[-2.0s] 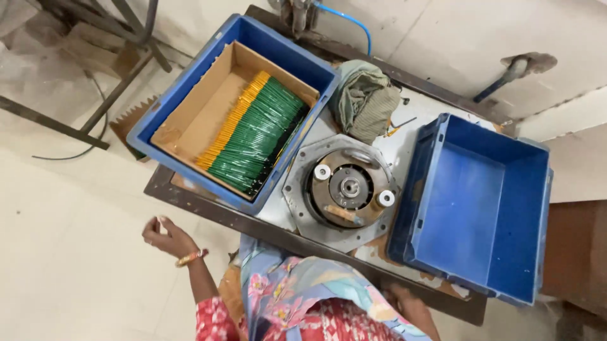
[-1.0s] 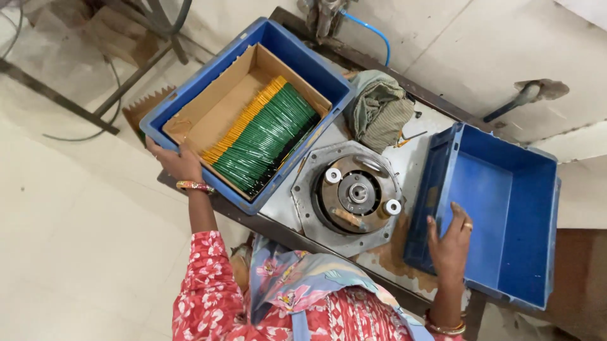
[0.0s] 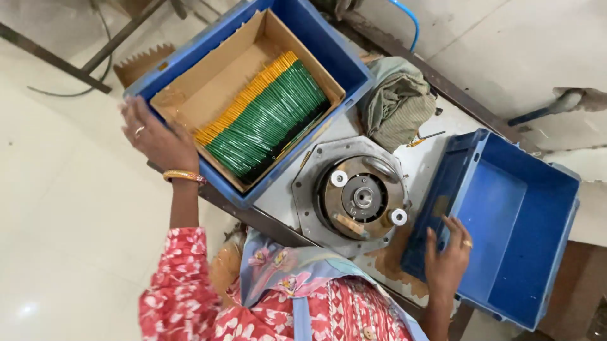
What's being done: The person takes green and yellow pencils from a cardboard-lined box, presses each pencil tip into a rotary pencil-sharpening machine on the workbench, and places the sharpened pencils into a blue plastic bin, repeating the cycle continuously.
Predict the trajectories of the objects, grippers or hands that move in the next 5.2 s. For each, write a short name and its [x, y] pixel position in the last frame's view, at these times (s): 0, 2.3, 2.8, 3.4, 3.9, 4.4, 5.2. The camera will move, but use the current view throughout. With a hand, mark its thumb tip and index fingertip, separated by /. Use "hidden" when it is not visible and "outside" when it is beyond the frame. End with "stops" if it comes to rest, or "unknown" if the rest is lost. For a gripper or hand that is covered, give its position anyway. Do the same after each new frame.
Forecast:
empty blue plastic bin: [493, 227] [533, 204] stops
blue bin with cardboard pencil box: [249, 98] [259, 114] stops
large bunch of green and yellow pencils: hidden [239, 132] [241, 93] [289, 122] [345, 253] [319, 236] [317, 233]
left hand: [171, 118]/[132, 105] [254, 144]/[264, 132] [256, 100]/[249, 80] [301, 106]/[298, 101] [361, 243]/[363, 227] [331, 236]/[332, 222] [333, 225]/[327, 216]

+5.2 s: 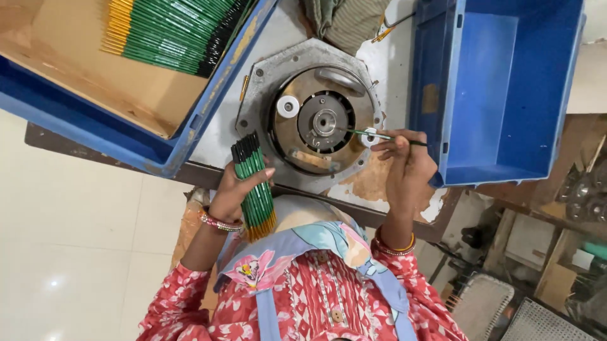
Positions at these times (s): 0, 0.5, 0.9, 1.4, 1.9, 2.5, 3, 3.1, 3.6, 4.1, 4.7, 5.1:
large bunch of green and yellow pencils: [254, 187] [256, 190] [258, 187] [284, 186] [284, 189] [266, 174] [272, 178] [273, 177] [270, 174] [254, 178] [253, 161] [261, 156]
single green and yellow pencil: [384, 136] [347, 129] [347, 127] [346, 143] [345, 147] [304, 185] [304, 178] [306, 178] [304, 171] [354, 38] outside outside
left hand: [271, 174]/[264, 163] [271, 174]/[267, 166] [275, 179]/[269, 167] [300, 180]/[296, 164] [301, 189]/[295, 168] [284, 162]/[274, 149] [290, 166]/[280, 148] [291, 165]/[280, 146] [287, 161]/[280, 148] [261, 163]/[266, 158] [264, 164]/[267, 153] [268, 158]/[270, 147]
right hand: [404, 133]/[392, 131] [344, 128]/[345, 127] [341, 132]/[341, 128] [347, 144]/[339, 147] [345, 151]/[336, 141] [320, 196]/[321, 189] [312, 197]/[305, 193] [313, 197]/[305, 193] [318, 195]/[313, 184] [346, 36]/[347, 30] outside outside

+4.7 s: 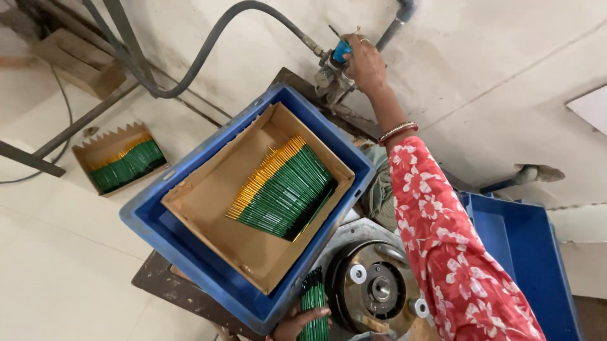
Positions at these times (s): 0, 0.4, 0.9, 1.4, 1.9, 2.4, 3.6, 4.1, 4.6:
large bunch of green and yellow pencils: [314, 308] [315, 302] [311, 298] [332, 331] [331, 323] [330, 327] [360, 311] [328, 333] [340, 314]
single green and yellow pencil: [341, 40] [342, 32] [364, 83] [390, 312] [441, 295] [400, 281] hidden hidden hidden
small bunch of green and yellow pencils: hidden hidden hidden hidden hidden hidden [387, 313] [390, 286] [407, 290]
left hand: [326, 312]/[326, 301] [324, 306]/[322, 293] [322, 302]/[316, 290] [346, 325]/[342, 315] [347, 310]/[340, 304] [342, 318]/[338, 307] [368, 326]/[363, 309] [342, 320]/[338, 312] [361, 313]/[355, 308]
right hand: [344, 57]/[344, 35] [334, 47]/[350, 35] [359, 91]/[365, 96] [387, 315]/[384, 301] [455, 297]/[446, 299] [397, 284]/[397, 278] [397, 308]/[398, 305] [395, 293]/[396, 282] [405, 300]/[405, 287]

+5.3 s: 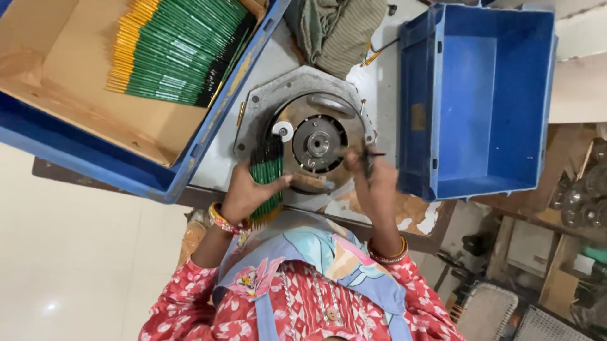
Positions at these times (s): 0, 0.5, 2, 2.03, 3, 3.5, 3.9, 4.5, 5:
large bunch of green and yellow pencils: [267, 180] [266, 189] [256, 196] [258, 194] [280, 178] [261, 192] [271, 180] [272, 184] [260, 187]
small bunch of green and yellow pencils: [367, 163] [353, 162] [333, 147] [343, 149] [312, 178] [328, 143] [359, 166] [324, 174] [328, 139]
left hand: [289, 179]/[285, 160] [281, 188]/[279, 175] [271, 188]/[270, 177] [273, 188]/[272, 177] [294, 188]/[288, 168] [275, 185]/[275, 176] [293, 183]/[290, 165] [287, 192]/[286, 179] [275, 183]/[275, 175]
right hand: [332, 166]/[331, 159] [329, 159]/[325, 149] [333, 155]/[328, 140] [331, 155]/[327, 142] [320, 173]/[321, 162] [332, 153]/[332, 139] [330, 171]/[332, 159] [322, 166]/[322, 155] [335, 156]/[335, 140]

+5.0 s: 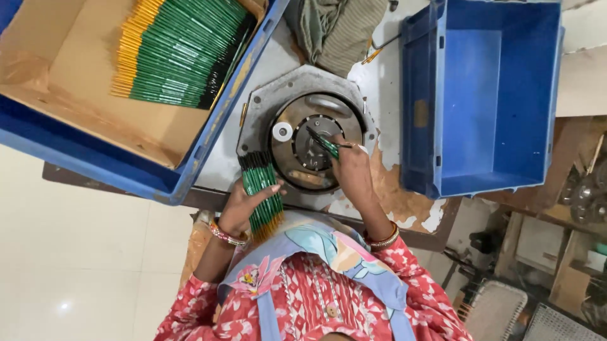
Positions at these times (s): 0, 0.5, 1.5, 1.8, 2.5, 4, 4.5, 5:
large bunch of green and yellow pencils: [261, 194] [272, 188] [264, 197] [272, 191] [264, 201] [269, 196] [268, 203] [280, 179]
small bunch of green and yellow pencils: [327, 145] [363, 162] [327, 151] [328, 182] [344, 165] [343, 160] [328, 155] [329, 178]
left hand: [276, 190]/[275, 182] [293, 190]/[289, 177] [278, 188]/[279, 182] [287, 195]/[287, 183] [281, 192]/[279, 181] [286, 190]/[286, 182] [287, 188]/[288, 181] [298, 190]/[291, 170]
right hand: [334, 161]/[334, 146] [332, 169]/[335, 161] [334, 163]/[335, 144] [323, 177]/[321, 166] [324, 165]/[326, 154] [326, 164]/[325, 153] [335, 162]/[336, 143] [317, 180]/[325, 171]

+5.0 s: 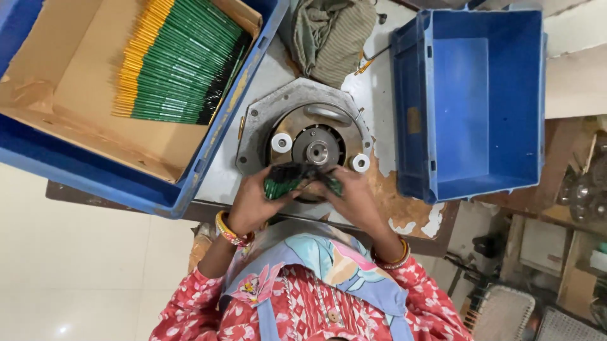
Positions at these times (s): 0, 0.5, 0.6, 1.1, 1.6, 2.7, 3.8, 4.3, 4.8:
large bunch of green and yellow pencils: [281, 184] [269, 206] [275, 196] [269, 203] [280, 192] [268, 198] [286, 185] [267, 202] [277, 187]
small bunch of green and yellow pencils: [329, 182] [334, 163] [337, 180] [325, 157] [365, 171] [323, 153] [318, 186] [325, 156] [337, 157]
left hand: [299, 194]/[292, 174] [285, 196]/[285, 189] [293, 198]/[292, 186] [280, 192]/[280, 184] [298, 195]/[296, 178] [282, 195]/[283, 188] [296, 195]/[294, 174] [280, 195]/[283, 189] [294, 189]/[291, 179]
right hand: [318, 183]/[325, 175] [329, 172]/[327, 154] [324, 181]/[323, 166] [333, 166]/[332, 150] [331, 178]/[335, 166] [331, 167]/[330, 151] [315, 185]/[321, 178] [328, 166]/[329, 152] [334, 167]/[340, 155]

